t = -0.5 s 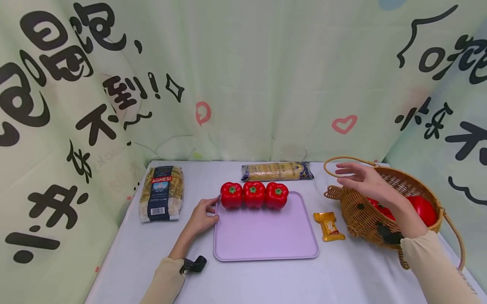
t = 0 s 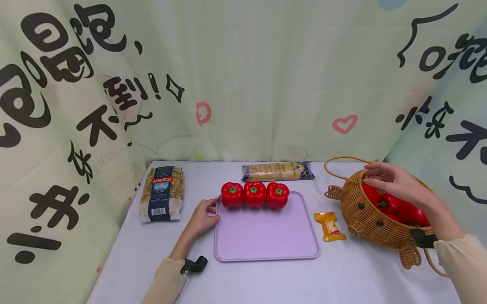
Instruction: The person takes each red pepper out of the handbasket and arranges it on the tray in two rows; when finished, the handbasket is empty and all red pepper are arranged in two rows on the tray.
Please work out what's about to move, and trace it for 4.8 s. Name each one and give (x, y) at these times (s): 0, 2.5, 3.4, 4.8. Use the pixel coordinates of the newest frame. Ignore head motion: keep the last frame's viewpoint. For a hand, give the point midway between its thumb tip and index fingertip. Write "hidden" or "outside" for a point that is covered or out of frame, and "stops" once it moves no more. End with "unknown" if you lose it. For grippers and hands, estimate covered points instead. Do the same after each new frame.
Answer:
red bell pepper: (414, 215) (402, 197) (387, 179) (328, 182)
right hand: (369, 175) (414, 183) (402, 169) (341, 172)

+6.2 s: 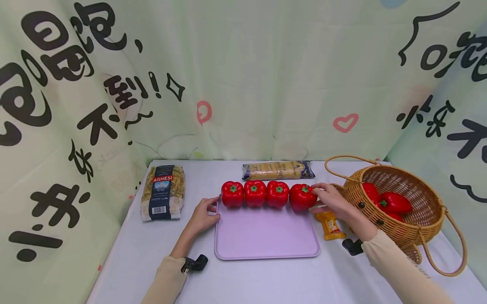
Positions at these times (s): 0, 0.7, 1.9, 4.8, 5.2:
red bell pepper: (396, 203) (396, 203) (396, 203) hidden (395, 191)
right hand: (317, 189) (315, 189) (353, 164) unknown

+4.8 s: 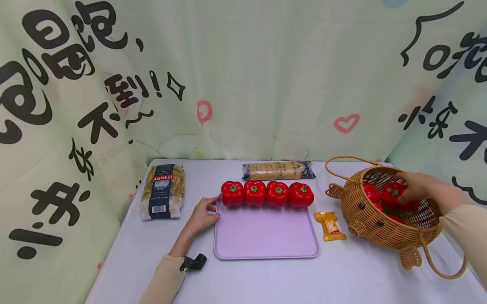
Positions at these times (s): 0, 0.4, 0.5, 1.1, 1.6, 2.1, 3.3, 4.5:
red bell pepper: hidden (396, 192) (396, 192) (392, 186) (390, 180) (383, 177) (312, 186) (245, 210)

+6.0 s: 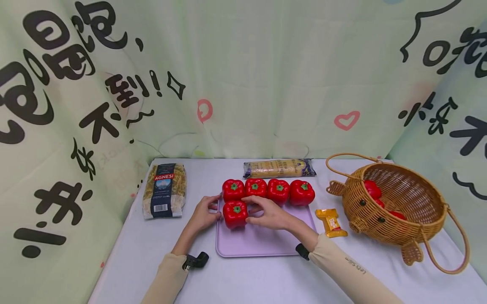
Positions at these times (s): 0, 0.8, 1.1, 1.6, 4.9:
right hand: (250, 209) (274, 199) (291, 193) (320, 184) unknown

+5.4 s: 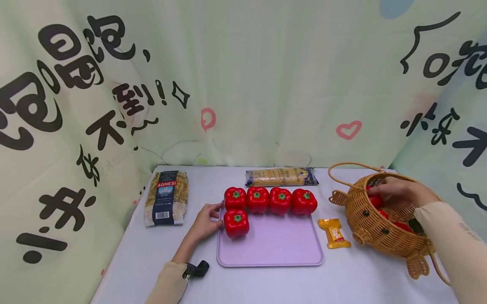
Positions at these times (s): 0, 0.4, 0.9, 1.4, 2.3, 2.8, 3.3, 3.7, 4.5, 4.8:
red bell pepper: (375, 198) (380, 191) (383, 188) (388, 187) (377, 182) (352, 191) (335, 197) (324, 199) (296, 206) (287, 210)
right hand: (374, 194) (383, 185) (389, 182) (393, 180) (386, 179) (362, 188) (343, 193) (332, 195) (302, 202) (293, 206)

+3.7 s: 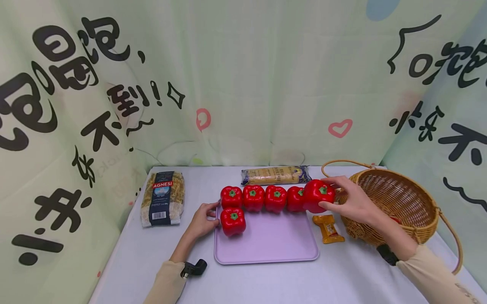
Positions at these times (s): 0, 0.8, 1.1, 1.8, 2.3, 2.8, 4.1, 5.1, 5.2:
red bell pepper: (318, 196) (291, 203) (282, 207) (266, 216) (259, 217) stops
right hand: (326, 191) (297, 199) (289, 203) (271, 211) (265, 215) (263, 216) (289, 194) (332, 173) (338, 171)

